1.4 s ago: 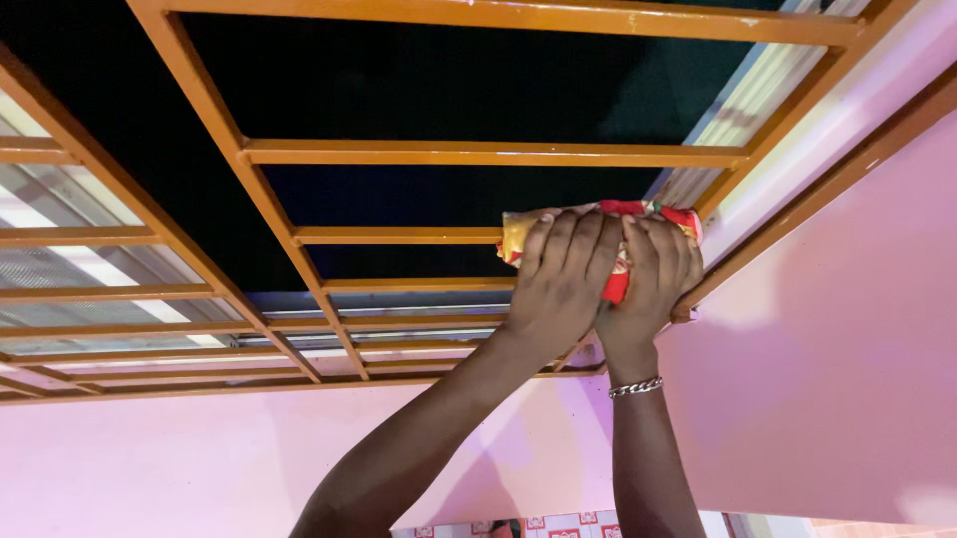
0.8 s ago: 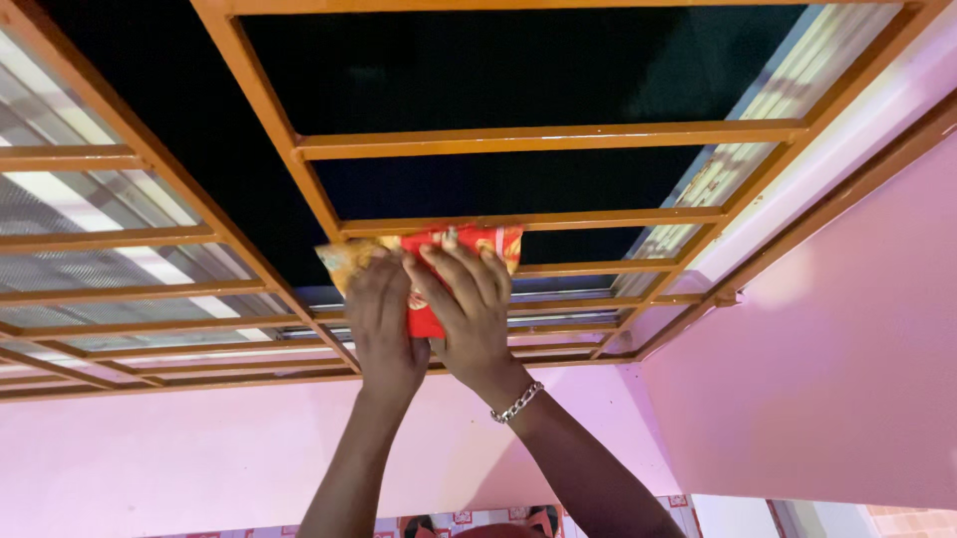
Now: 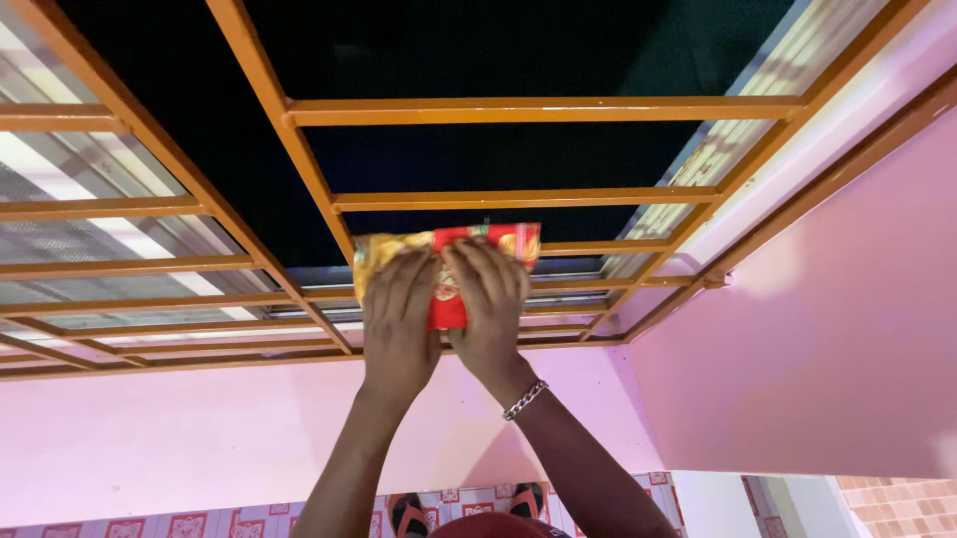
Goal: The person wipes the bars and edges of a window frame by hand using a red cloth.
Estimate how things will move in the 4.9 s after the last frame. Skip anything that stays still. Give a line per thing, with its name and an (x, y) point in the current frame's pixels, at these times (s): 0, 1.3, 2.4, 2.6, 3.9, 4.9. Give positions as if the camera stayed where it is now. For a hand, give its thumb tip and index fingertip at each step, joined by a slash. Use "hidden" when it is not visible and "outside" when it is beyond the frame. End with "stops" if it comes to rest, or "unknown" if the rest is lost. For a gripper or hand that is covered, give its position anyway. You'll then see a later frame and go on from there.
red and yellow floral cloth: (447, 272) (464, 340) (606, 292) (579, 305) (534, 312) (543, 309)
left hand: (427, 311)/(435, 258) (442, 370)/(453, 332) (585, 320)/(611, 287) (567, 329)/(588, 298) (509, 342)/(533, 311) (521, 338)/(516, 301)
right hand: (460, 296)/(449, 245) (493, 363)/(465, 322) (615, 317)/(635, 274) (589, 328)/(609, 288) (535, 341)/(546, 295) (531, 339)/(531, 312)

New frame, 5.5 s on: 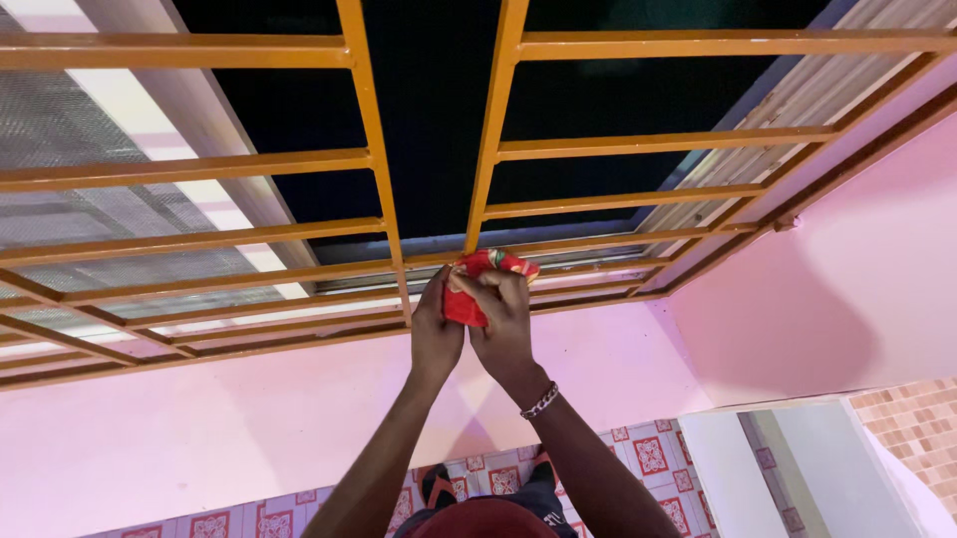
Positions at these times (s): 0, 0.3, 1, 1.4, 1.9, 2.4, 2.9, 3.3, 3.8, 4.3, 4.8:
red and yellow floral cloth: (480, 285) (496, 204) (494, 156) (462, 256) (468, 220) (556, 208) (476, 167) (428, 177) (515, 213) (457, 226) (659, 173)
left hand: (454, 305)/(449, 267) (467, 239)/(453, 165) (491, 171)/(453, 92) (438, 268)/(421, 216) (477, 243)/(472, 191) (586, 245)/(602, 183) (473, 216)/(485, 150) (428, 199)/(433, 143) (513, 247)/(522, 199) (421, 246)/(427, 192) (649, 203)/(680, 148)
right hand: (475, 319)/(457, 282) (492, 254)/(491, 212) (483, 195)/(483, 140) (470, 291)/(449, 235) (481, 256)/(475, 221) (582, 219)/(590, 198) (468, 189)/(484, 163) (439, 207)/(437, 171) (509, 231)/(527, 198) (484, 256)/(461, 212) (642, 191)/(714, 141)

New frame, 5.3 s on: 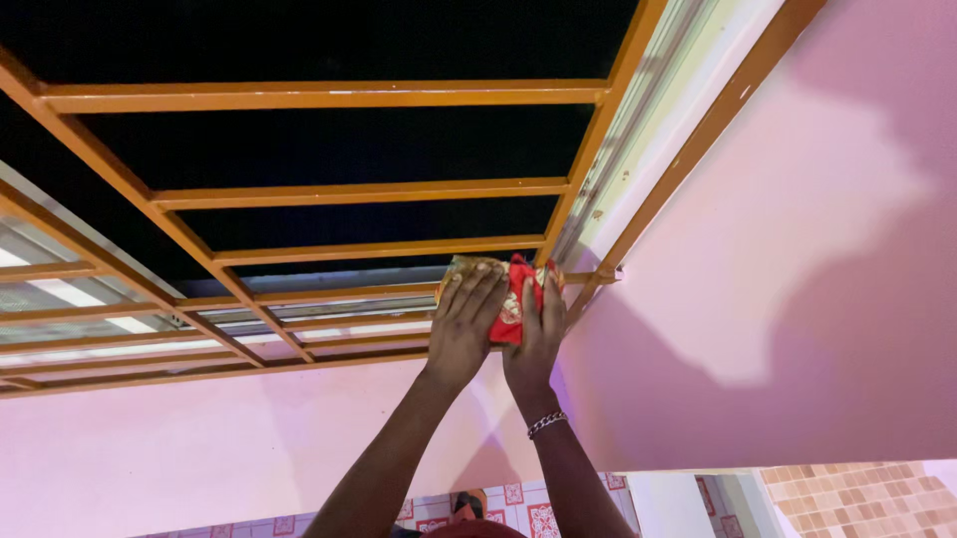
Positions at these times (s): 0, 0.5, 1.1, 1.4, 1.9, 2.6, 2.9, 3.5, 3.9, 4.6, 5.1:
red and yellow floral cloth: (504, 296) (327, 314) (421, 315) (287, 332) (448, 334) (440, 342) (543, 328) (490, 352) (406, 356) (401, 346) (457, 336)
left hand: (496, 324)/(504, 275) (306, 328)/(301, 290) (387, 337)/(400, 297) (257, 359)/(257, 315) (427, 352)/(433, 310) (415, 369)/(423, 328) (536, 354)/(555, 321) (464, 366)/(485, 341) (376, 373)/(391, 345) (366, 366)/(386, 335) (430, 357)/(448, 321)
right hand: (512, 314)/(531, 272) (351, 336)/(333, 285) (425, 332)/(431, 291) (320, 351)/(291, 307) (473, 361)/(461, 312) (462, 364)/(452, 322) (531, 346)/(577, 316) (507, 382)/(513, 337) (425, 385)/(414, 342) (430, 371)/(400, 336) (478, 368)/(465, 322)

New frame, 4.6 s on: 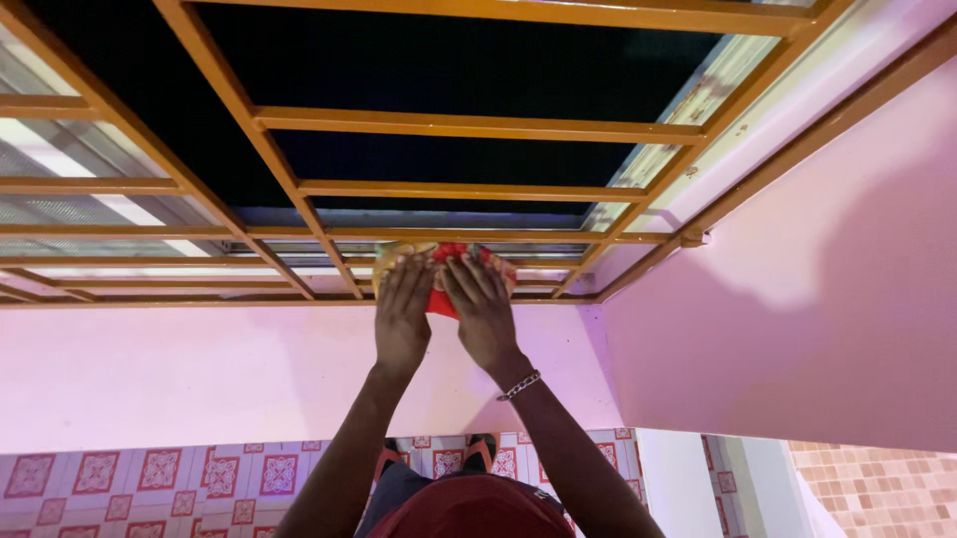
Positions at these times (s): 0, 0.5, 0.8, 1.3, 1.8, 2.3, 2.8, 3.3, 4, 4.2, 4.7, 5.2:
red and yellow floral cloth: (444, 275) (500, 268) (404, 276) (429, 266) (468, 294) (420, 270) (415, 260) (411, 221) (440, 104) (451, 162) (461, 94) (219, 134)
left hand: (409, 293)/(430, 263) (471, 288)/(492, 253) (374, 305)/(387, 271) (399, 294)/(383, 253) (451, 307)/(451, 274) (413, 290)/(426, 263) (415, 282)/(419, 257) (407, 266)/(402, 217) (447, 166)/(462, 117) (448, 192)/(466, 159) (456, 169)/(472, 129) (187, 184)/(188, 120)
right hand: (471, 301)/(444, 265) (518, 302)/(509, 255) (429, 307)/(407, 265) (432, 300)/(408, 269) (465, 323)/(456, 278) (443, 297)/(446, 248) (438, 254)/(424, 237) (460, 245)/(436, 201) (464, 121)/(503, 51) (458, 173)/(503, 116) (487, 131)/(526, 62) (260, 185)/(209, 88)

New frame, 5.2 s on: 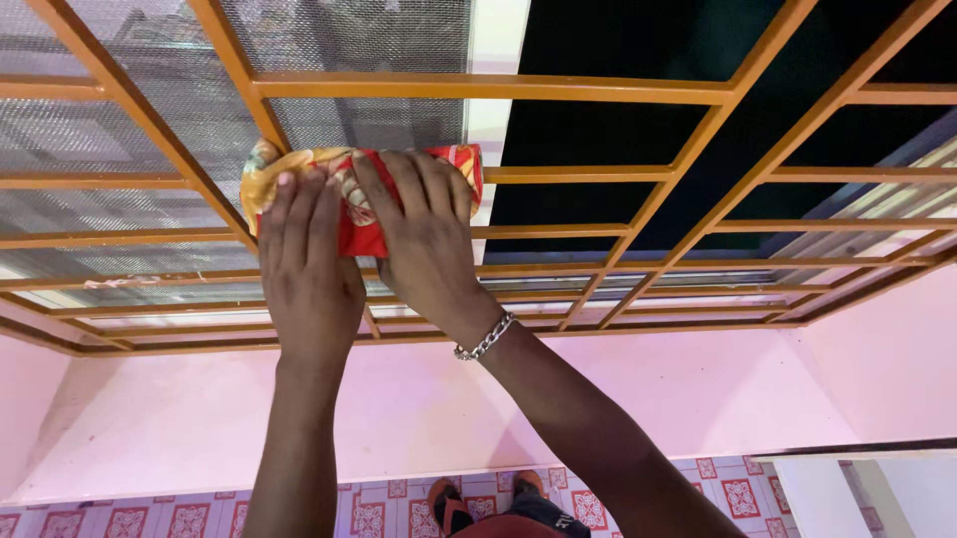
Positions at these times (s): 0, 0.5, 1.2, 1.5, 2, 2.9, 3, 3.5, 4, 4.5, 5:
red and yellow floral cloth: (360, 197) (609, 209) (424, 252) (530, 251) (549, 257) (589, 258) (601, 260) (422, 294) (559, 289) (435, 312) (551, 315)
left hand: (327, 246)/(338, 187) (597, 223)/(604, 167) (410, 251)/(389, 214) (510, 265)/(503, 216) (528, 275)/(527, 223) (559, 284)/(573, 238) (569, 292)/(591, 245) (398, 327)/(401, 275) (532, 315)/(545, 267) (411, 344)/(418, 302) (543, 324)/(551, 288)
right hand: (385, 242)/(361, 156) (605, 230)/(619, 170) (442, 278)/(427, 217) (536, 280)/(530, 221) (536, 266)/(550, 228) (576, 267)/(599, 227) (588, 267)/(617, 236) (425, 317)/(422, 269) (551, 291)/(572, 259) (458, 337)/(440, 294) (573, 339)/(568, 292)

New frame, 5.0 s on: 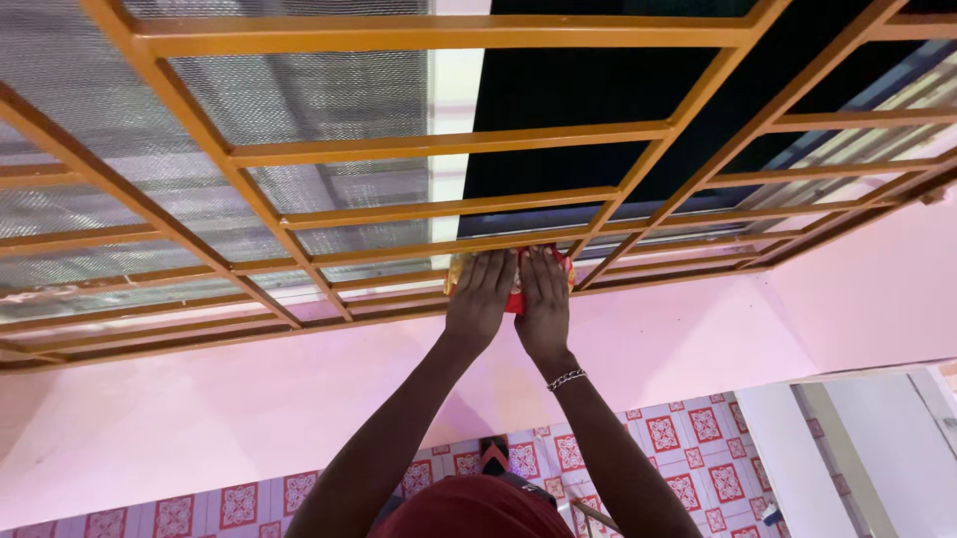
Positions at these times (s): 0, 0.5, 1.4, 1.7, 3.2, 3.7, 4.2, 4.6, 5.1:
red and yellow floral cloth: (510, 278) (382, 317) (378, 318) (332, 299) (347, 250) (309, 190) (340, 187) (532, 197) (417, 209)
left hand: (503, 288)/(508, 252) (368, 345)/(370, 305) (362, 344)/(367, 312) (301, 331)/(279, 299) (333, 256)/(308, 202) (306, 198)/(256, 130) (316, 227)/(294, 166) (511, 228)/(518, 172) (387, 238)/(396, 181)
right hand: (533, 299)/(524, 254) (404, 336)/(381, 304) (403, 339)/(377, 300) (348, 335)/(311, 295) (347, 283)/(306, 242) (322, 232)/(277, 181) (367, 234)/(333, 200) (546, 221)/(538, 181) (437, 246)/(422, 188)

